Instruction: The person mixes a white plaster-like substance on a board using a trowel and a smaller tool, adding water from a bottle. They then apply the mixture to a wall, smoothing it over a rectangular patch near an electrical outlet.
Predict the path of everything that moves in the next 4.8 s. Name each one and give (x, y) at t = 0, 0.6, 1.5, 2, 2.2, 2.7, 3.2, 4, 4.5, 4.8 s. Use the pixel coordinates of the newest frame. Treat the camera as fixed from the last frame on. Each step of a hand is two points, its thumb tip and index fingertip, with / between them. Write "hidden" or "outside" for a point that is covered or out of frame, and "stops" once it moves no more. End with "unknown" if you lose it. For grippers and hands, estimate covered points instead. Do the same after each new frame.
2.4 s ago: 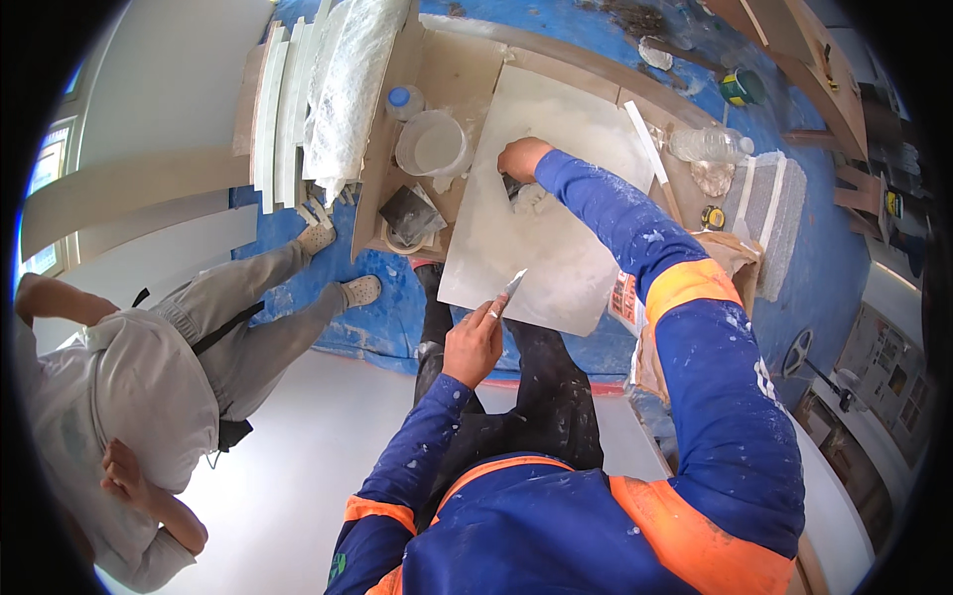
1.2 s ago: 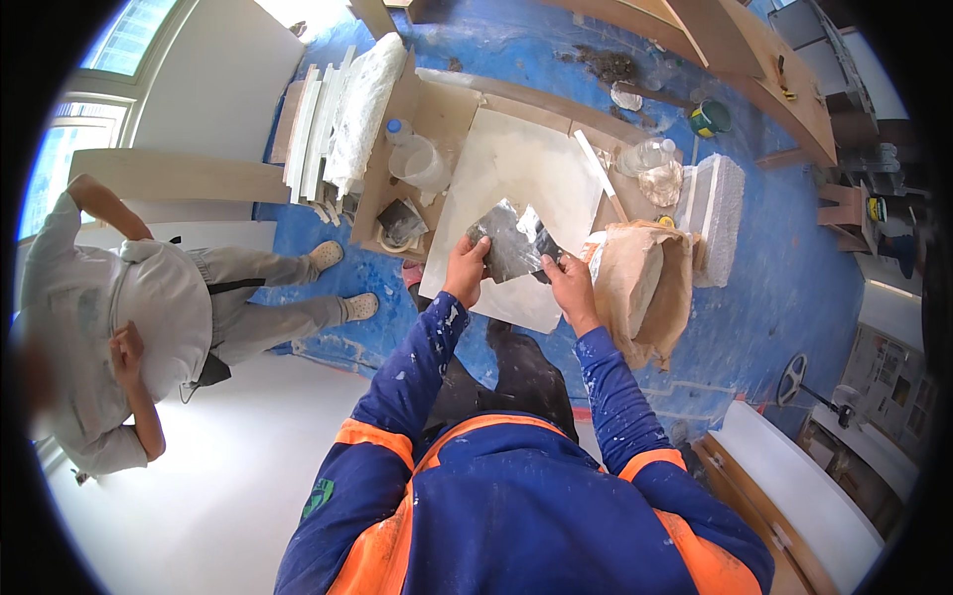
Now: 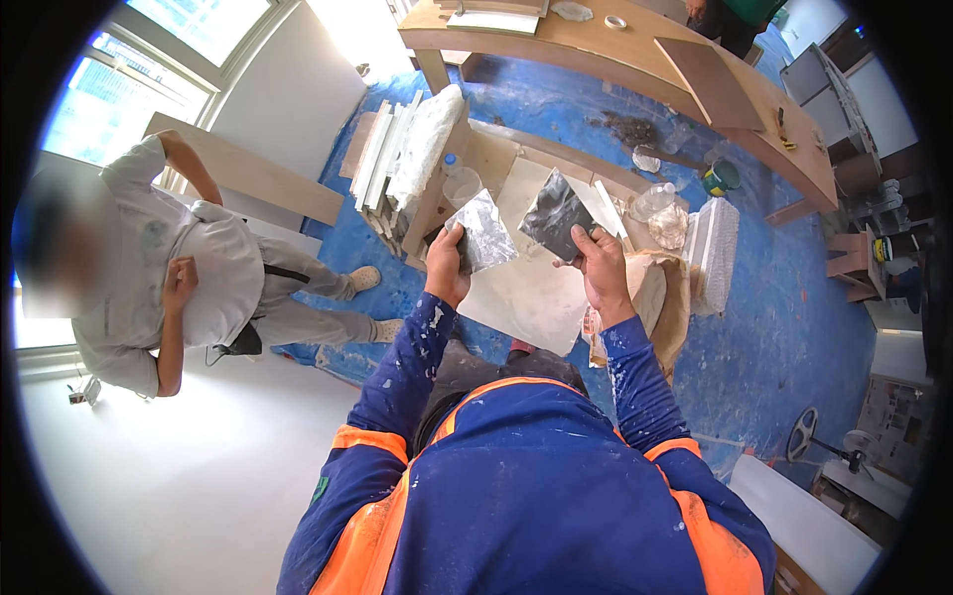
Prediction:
wide silver metal scraper blade: (479, 232) (473, 217) (437, 230) (369, 266) (371, 270) (471, 213) (537, 256) (486, 263) (444, 278) (443, 283)
smaller dark metal scraper blade: (557, 216) (540, 191) (575, 245) (474, 326) (486, 289) (523, 231) (557, 260) (507, 296) (561, 239) (536, 251)
left hand: (459, 224)/(468, 217) (439, 220)/(444, 208) (401, 228)/(408, 215) (334, 270)/(340, 256) (339, 276)/(344, 261) (459, 226)/(468, 215) (525, 275)/(535, 259) (476, 273)/(484, 262) (441, 284)/(449, 274) (438, 291)/(447, 280)
right hand: (576, 228)/(568, 232) (555, 220)/(545, 220) (588, 262)/(588, 257) (505, 319)/(493, 305) (505, 293)/(498, 281) (544, 243)/(535, 238) (560, 267)/(562, 279) (507, 304)/(505, 306) (555, 243)/(557, 243) (539, 258)/(537, 252)

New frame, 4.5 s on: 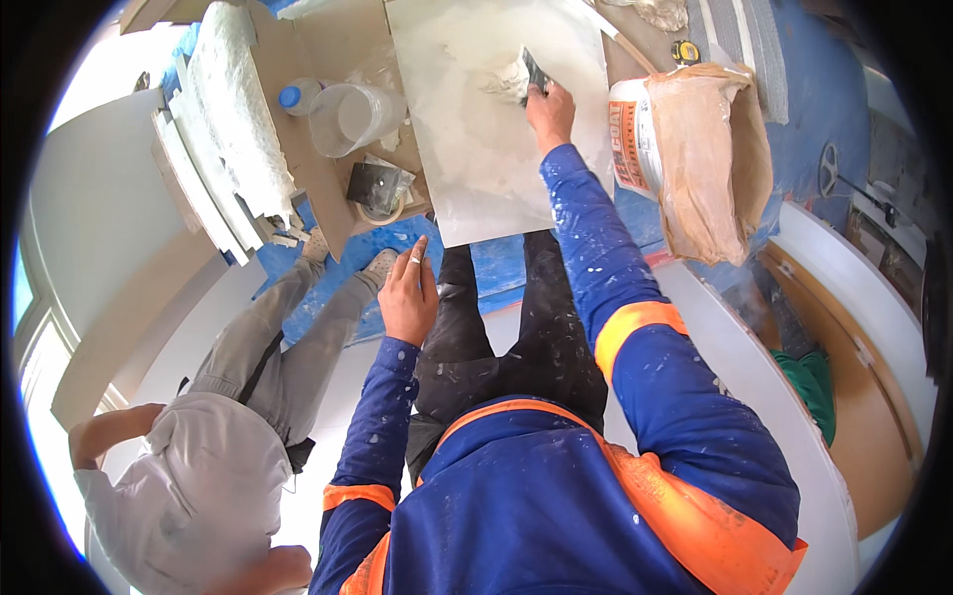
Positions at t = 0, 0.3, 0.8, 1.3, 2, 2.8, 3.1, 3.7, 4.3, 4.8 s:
wide silver metal scraper blade: (421, 248) (425, 253) (433, 260) (445, 250) (449, 254) (450, 252) (452, 250) (461, 241) (520, 179) (521, 141)
smaller dark metal scraper blade: (532, 74) (505, 108) (502, 84) (556, 147) (508, 107) (517, 97) (517, 76) (519, 103) (582, 151) (578, 151)
left hand: (425, 259)/(424, 237) (427, 268)/(426, 245) (435, 274)/(435, 252) (438, 276)/(438, 255) (439, 280)/(438, 259) (441, 277)/(440, 257) (445, 274)/(444, 254) (456, 261)/(453, 246) (493, 175)/(505, 167) (490, 132)/(500, 124)
right hand: (527, 85)/(526, 81) (517, 117)/(506, 107) (524, 94)/(514, 92) (560, 151)/(556, 143) (522, 119)/(511, 107) (534, 111)/(519, 99) (543, 95)/(524, 83) (538, 114)/(522, 103) (596, 173)/(587, 151) (602, 178)/(595, 154)

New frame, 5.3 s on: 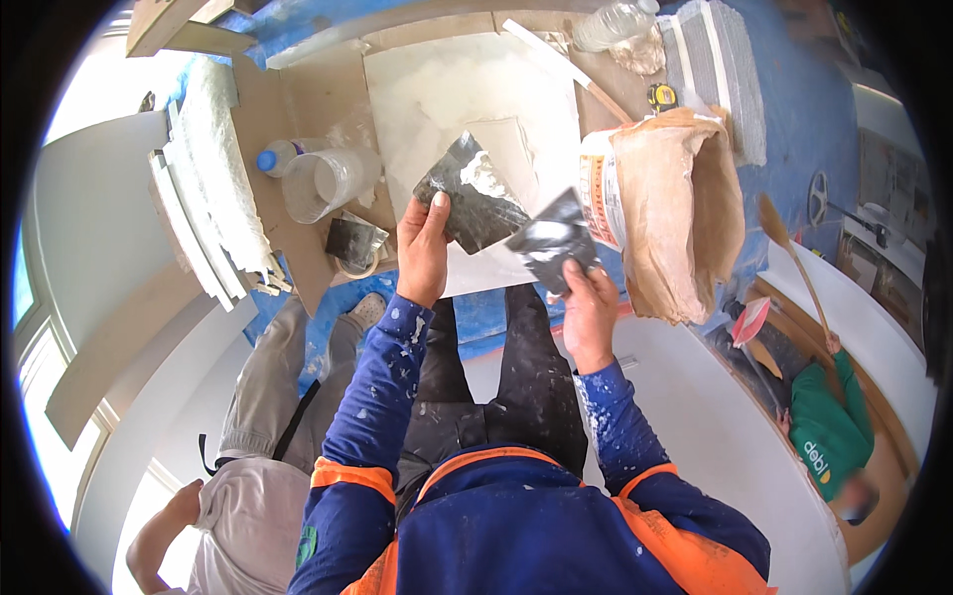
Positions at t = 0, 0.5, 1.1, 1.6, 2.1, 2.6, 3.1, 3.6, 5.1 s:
wide silver metal scraper blade: (471, 193) (459, 208) (460, 226) (421, 280) (406, 303) (416, 297) (398, 296) (394, 303) hidden
smaller dark metal scraper blade: (554, 242) (519, 189) (534, 192) (457, 114) (481, 151) (513, 216) (502, 167) (486, 156) (487, 153)
left hand: (441, 197)/(449, 184) (460, 229)/(458, 218) (451, 257)/(451, 233) (424, 309)/(417, 289) (412, 327)/(406, 310) (412, 320)/(409, 302) (393, 322)/(390, 303) (390, 329)/(388, 309) unknown
right hand: (573, 260)/(568, 263) (527, 206)/(521, 209) (539, 203)/(540, 203) (465, 95)/(465, 94) (495, 142)/(494, 142) (520, 225)/(520, 219) (507, 169)/(507, 164) (499, 172)/(494, 160) (498, 174)/(490, 152)

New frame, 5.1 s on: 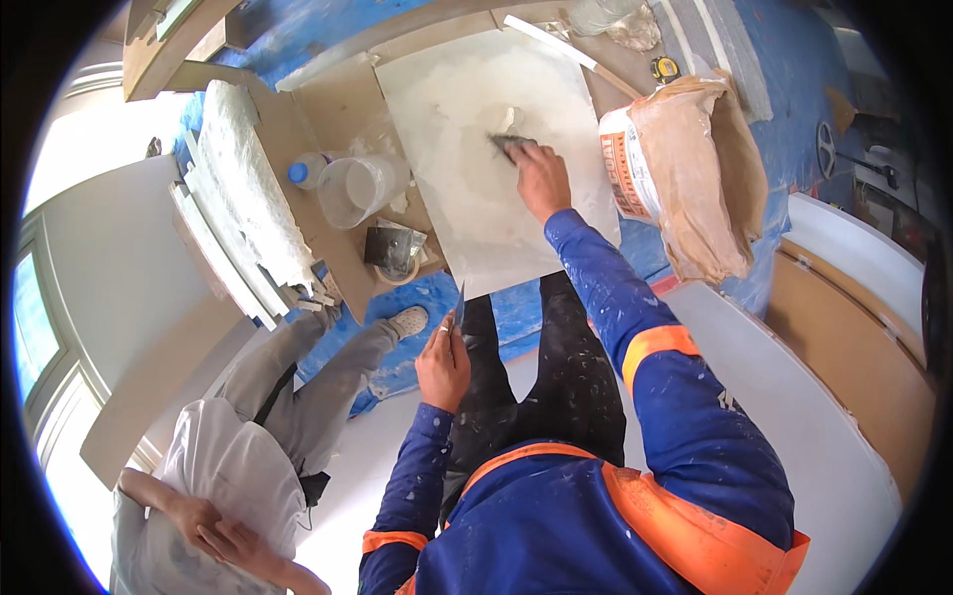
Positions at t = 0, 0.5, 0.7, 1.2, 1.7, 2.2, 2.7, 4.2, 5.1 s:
wide silver metal scraper blade: hidden (459, 306) (458, 305) (466, 301) (473, 293) (503, 248) (531, 209) (463, 238) (454, 285)
smaller dark metal scraper blade: (511, 146) (522, 176) (513, 144) (514, 126) (510, 122) (552, 183) (575, 192) (499, 207) (512, 128)
right hand: (525, 164)/(514, 144) (534, 186)/(522, 173) (538, 159)/(526, 147) (538, 145)/(524, 133) (533, 141)/(520, 128) (576, 200)/(565, 181) (606, 223)/(584, 195) (503, 215)/(502, 214) (531, 155)/(520, 140)

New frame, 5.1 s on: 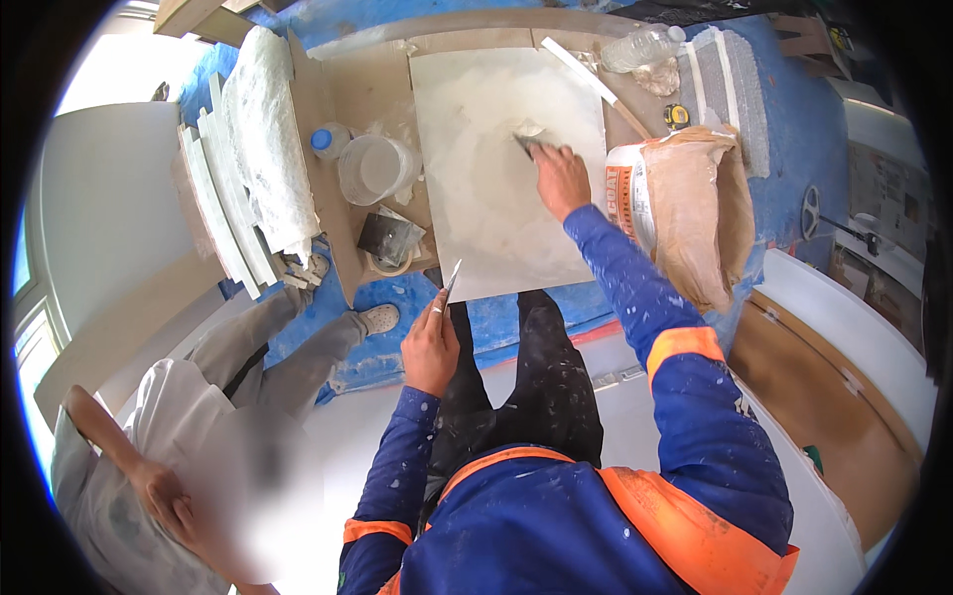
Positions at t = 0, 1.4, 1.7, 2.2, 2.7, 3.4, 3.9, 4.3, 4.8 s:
wide silver metal scraper blade: (450, 284) (467, 278) (469, 281) (477, 259) (491, 241) (530, 221) (557, 223) (513, 203) (539, 237)
smaller dark metal scraper blade: (527, 144) (520, 134) (515, 192) (508, 175) (522, 196) (600, 191) (595, 198) (647, 213) (592, 188)
left hand: (445, 314)/(444, 293) (460, 310)/(460, 292) (463, 311)/(461, 292) (475, 291)/(475, 269) (495, 261)/(490, 258) (506, 223)/(521, 208) (522, 216)/(526, 196) (475, 207)/(479, 184) (522, 220)/(520, 223)
right hand: (540, 173)/(533, 157) (533, 160)/(525, 147) (530, 201)/(521, 189) (532, 186)/(525, 174) (541, 205)/(527, 190) (620, 221)/(618, 192) (634, 237)/(616, 213) (663, 238)/(654, 236) (611, 204)/(601, 203)

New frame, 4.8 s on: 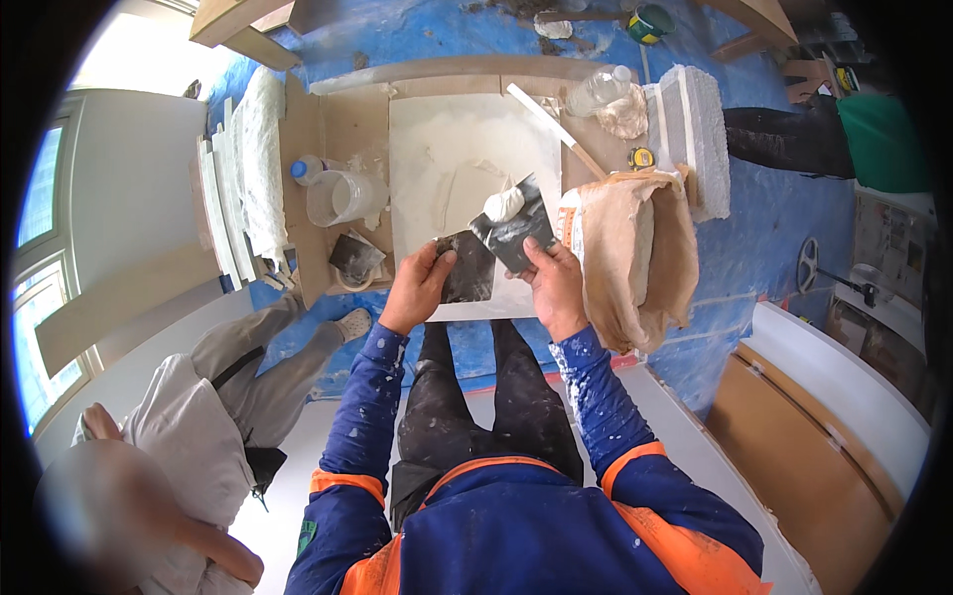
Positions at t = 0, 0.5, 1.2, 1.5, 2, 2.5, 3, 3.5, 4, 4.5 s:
wide silver metal scraper blade: (463, 266) (497, 218) (447, 257) (417, 253) (455, 225) (441, 220) (415, 281) (394, 348) (387, 361) (397, 365)
smaller dark metal scraper blade: (514, 225) (514, 225) (471, 246) (480, 210) (479, 244) (493, 235) (518, 234) (497, 248) (494, 156) (458, 189)
left hand: (447, 250)/(448, 254) (488, 244)/(489, 230) (450, 251)/(455, 255) (396, 249)/(405, 243) (435, 234)/(446, 226) (429, 238)/(451, 227) (408, 300)/(420, 283) (385, 366)/(394, 353) (380, 381)/(386, 366) (390, 385)/(395, 367)
right hand: (530, 240)/(523, 238) (516, 235)/(517, 239) (489, 271)/(484, 250) (507, 234)/(497, 216) (512, 256)/(499, 243) (522, 249)/(514, 238) (523, 248)/(524, 245) (499, 258)/(503, 259) (509, 149)/(511, 146) (465, 181)/(469, 183)

